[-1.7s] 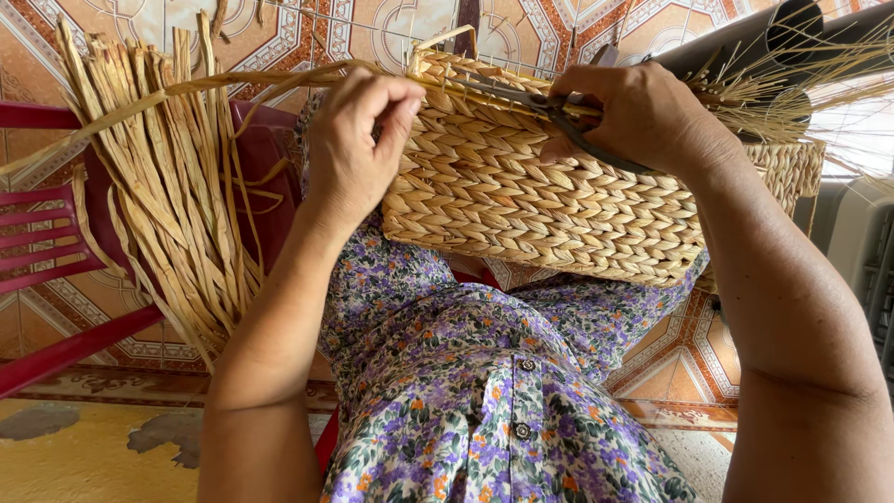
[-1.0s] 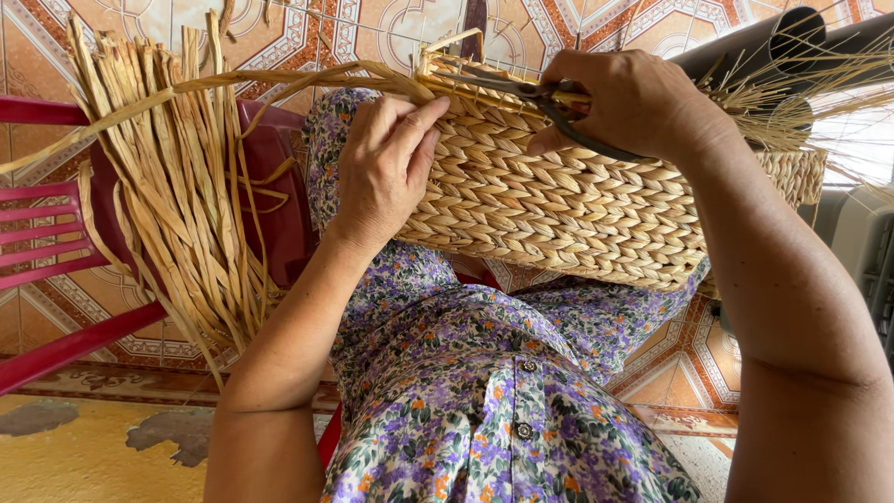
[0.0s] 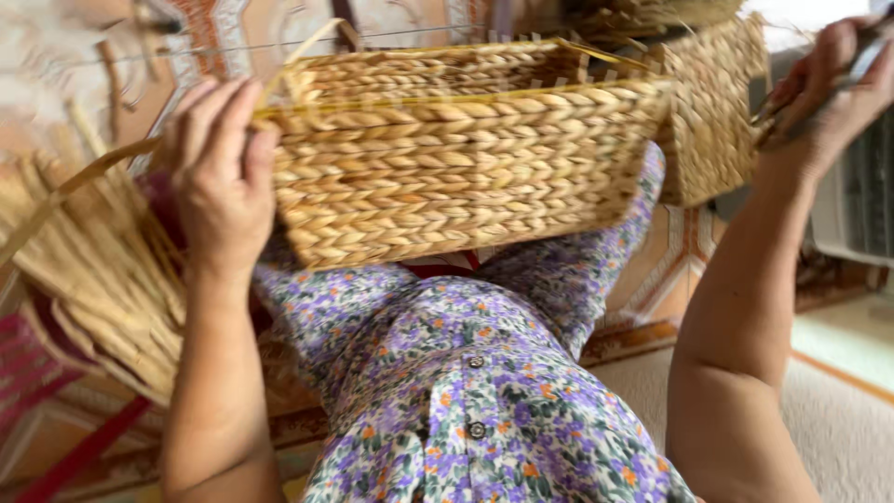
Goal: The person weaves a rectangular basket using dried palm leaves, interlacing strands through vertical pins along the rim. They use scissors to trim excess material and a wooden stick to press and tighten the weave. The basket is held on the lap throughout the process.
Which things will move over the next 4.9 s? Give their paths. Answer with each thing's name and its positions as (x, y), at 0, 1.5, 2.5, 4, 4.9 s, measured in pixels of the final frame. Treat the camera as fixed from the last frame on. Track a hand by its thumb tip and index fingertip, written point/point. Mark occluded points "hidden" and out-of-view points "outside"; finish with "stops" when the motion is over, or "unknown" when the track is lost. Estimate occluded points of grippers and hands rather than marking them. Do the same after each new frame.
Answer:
rectangular woven basket with yellow rim: (454, 156) (450, 148) (445, 152) (446, 148) (431, 172)
black-handled metal scissors: (831, 87) (709, 135) stops
long dried palm leaf strand: (91, 170) (44, 226) (86, 191) (86, 191) outside
left hand: (263, 124)/(249, 92) (291, 126)/(269, 114) (464, 101)/(462, 83) (472, 98)/(475, 90) (228, 154)/(200, 145)
right hand: (806, 41)/(819, 41) (385, 200)/(368, 130) (516, 163)/(531, 103) (615, 92)/(604, 92) (247, 114)/(231, 96)

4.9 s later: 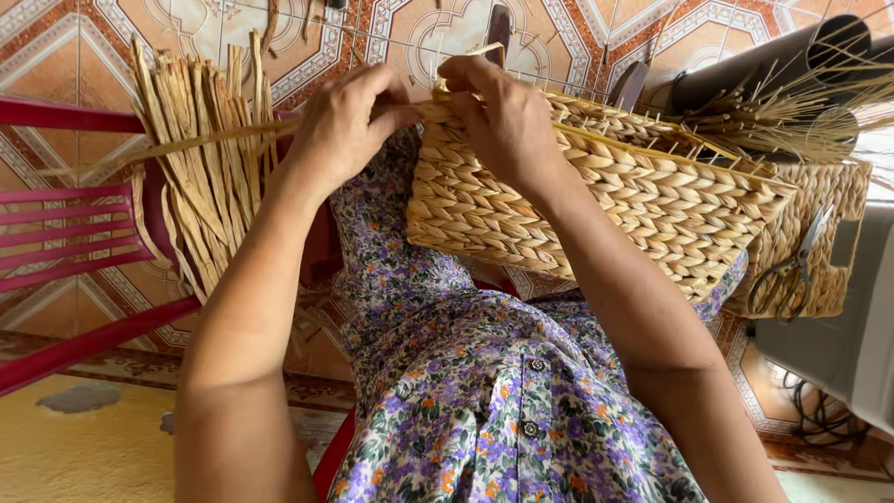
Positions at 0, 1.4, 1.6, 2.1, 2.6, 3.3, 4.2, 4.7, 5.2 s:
rectangular woven basket with yellow rim: (587, 189) (672, 264) (666, 271) (670, 286) (653, 271) (643, 254) (649, 265) (656, 275) (662, 276)
long dried palm leaf strand: (223, 137) (701, 353) (693, 370) (706, 381) (877, 240) (726, 375) (787, 217) (703, 274) (569, 283)
dried palm leaf strand: hidden hidden hidden hidden hidden (586, 229) (562, 201) (562, 201) (574, 214)
left hand: (415, 115)/(396, 100) (554, 275)/(551, 200) (557, 288)/(542, 224) (678, 356)/(671, 338) (764, 335)/(793, 302) (710, 364)/(776, 318) (768, 323)/(767, 309) (697, 312)/(713, 278) (655, 341)/(687, 327)
right hand: (459, 88)/(454, 69) (853, 324)/(882, 312) (802, 325)/(818, 323) (772, 331)/(803, 325) (801, 319)/(816, 325) (792, 291)/(798, 292) (793, 315)/(814, 319) (765, 307)/(782, 312) (827, 339)/(833, 339)

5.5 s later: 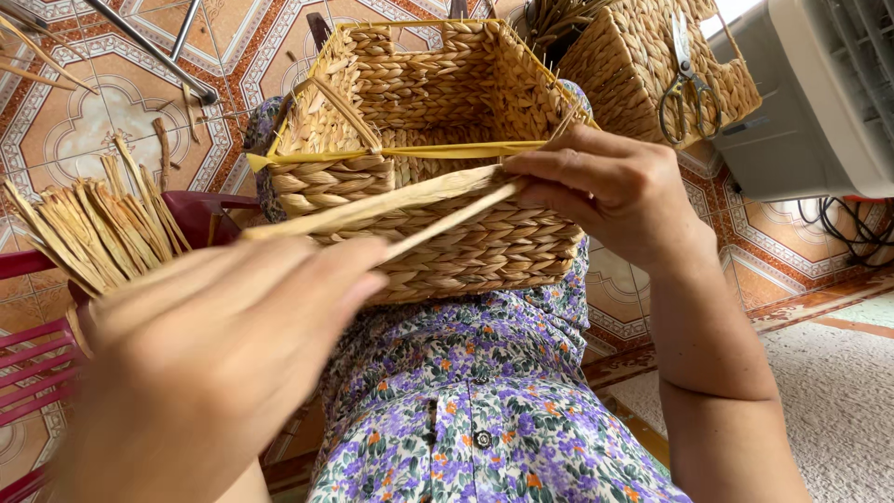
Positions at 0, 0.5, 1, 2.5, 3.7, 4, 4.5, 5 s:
rectangular woven basket with yellow rim: (423, 161) (418, 163) (420, 162) (429, 158) (445, 167) (435, 172) (437, 164) (436, 165)
long dried palm leaf strand: (328, 219) (237, 201) (322, 183) (542, 60) (332, 180) (706, 169) (618, 280) (571, 225)
dried palm leaf strand: (426, 235) (265, 253) (504, 207) (499, 203) (414, 266) stops
left hand: (372, 287)/(360, 244) (465, 197)/(468, 175) (492, 221)/(482, 213) (489, 187)/(480, 161) (272, 183)/(284, 204) (550, 90)/(554, 79) (524, 159)/(501, 150) (512, 153)/(518, 147)
right hand: (521, 190)/(516, 156) (523, 155)/(525, 139) (511, 175)/(515, 148) (525, 59)/(518, 56) (527, 169)/(555, 101) (736, 202)/(710, 164) (617, 226)/(620, 211) (568, 219)/(608, 224)

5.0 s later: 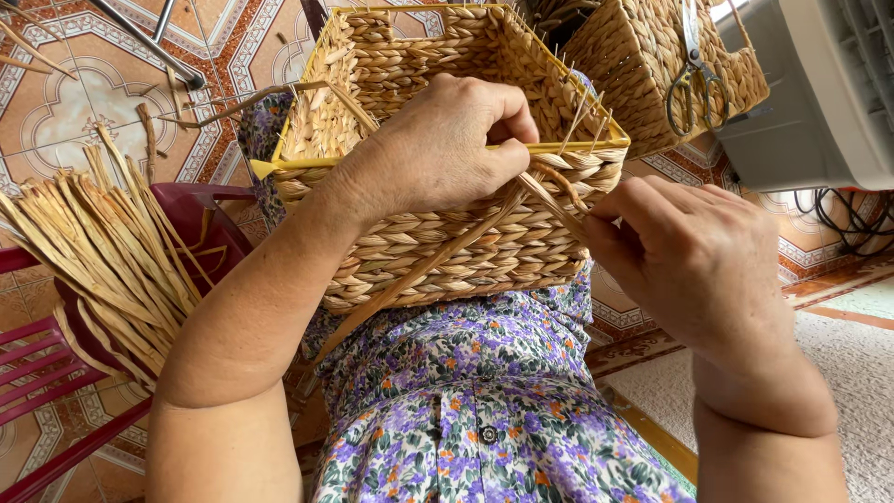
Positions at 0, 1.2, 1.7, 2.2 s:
long dried palm leaf strand: (580, 226) (557, 201) (561, 149) (567, 80)
dried palm leaf strand: (419, 268) (419, 268) (419, 268) (504, 181)
left hand: (519, 150)/(525, 144) (524, 154)/(536, 138) (521, 151)/(538, 134) (485, 206)/(498, 184)
right hand: (577, 220)/(618, 226) (523, 88)/(514, 76) unknown

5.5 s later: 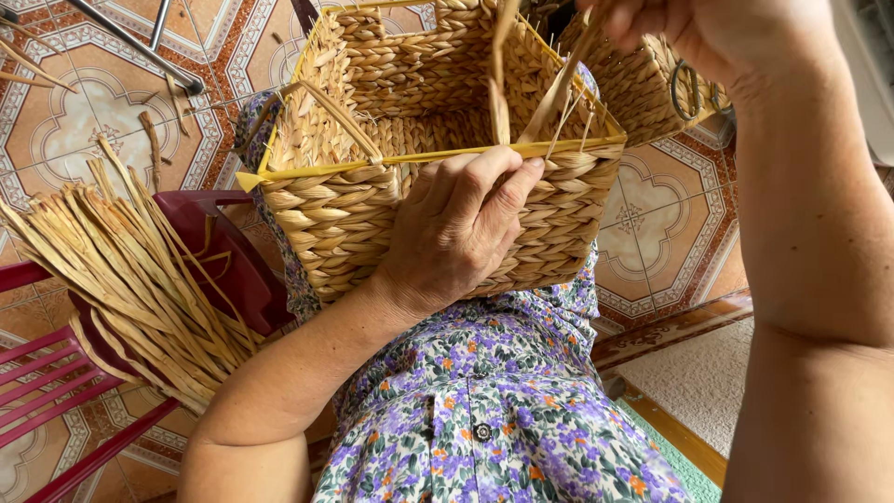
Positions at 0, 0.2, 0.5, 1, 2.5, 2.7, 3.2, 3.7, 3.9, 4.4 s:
rectangular woven basket with yellow rim: (436, 154) (435, 153) (433, 155) (435, 155) (434, 163) (431, 165) (422, 166) (428, 170) (421, 173) (433, 171)
long dried palm leaf strand: hidden (572, 69) (580, 68) (583, 34) (534, 59) (560, 78) stops
dried palm leaf strand: (499, 63) (482, 69) (484, 71) (510, 57) (440, 61) (483, 69) (513, 111) (727, 97) (728, 169) (700, 100)
left hand: (514, 205)/(535, 158) (516, 207)/(536, 159) (529, 195)/(535, 154) (529, 136)/(523, 136) (528, 170)/(534, 154) (523, 148)/(522, 134) (492, 176)/(483, 132) (491, 162)/(483, 137) (488, 163)/(484, 138) (510, 177)/(503, 140)

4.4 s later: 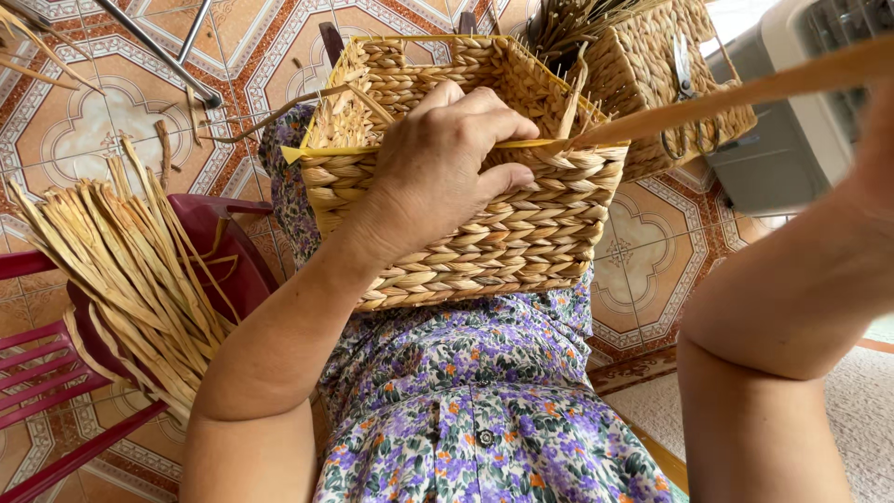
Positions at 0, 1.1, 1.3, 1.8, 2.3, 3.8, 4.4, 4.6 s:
dried palm leaf strand: (726, 98) (682, 302) (676, 282) (627, 225) (603, 196) (611, 235) (548, 212) (547, 199)
left hand: (530, 178)/(527, 143) (567, 179)/(550, 152) (568, 168)/(549, 153) (559, 165)/(545, 165) (544, 137)/(561, 159) (523, 119)/(517, 120) (532, 142)/(556, 144) (501, 124)/(506, 123)
right hand: (792, 49)/(727, 87) (738, 305)/(720, 285) (690, 268)/(690, 246) (636, 243)/(650, 208) (607, 231)/(603, 187) (616, 243)/(631, 186) (578, 212)/(595, 179) (592, 174)/(610, 131)

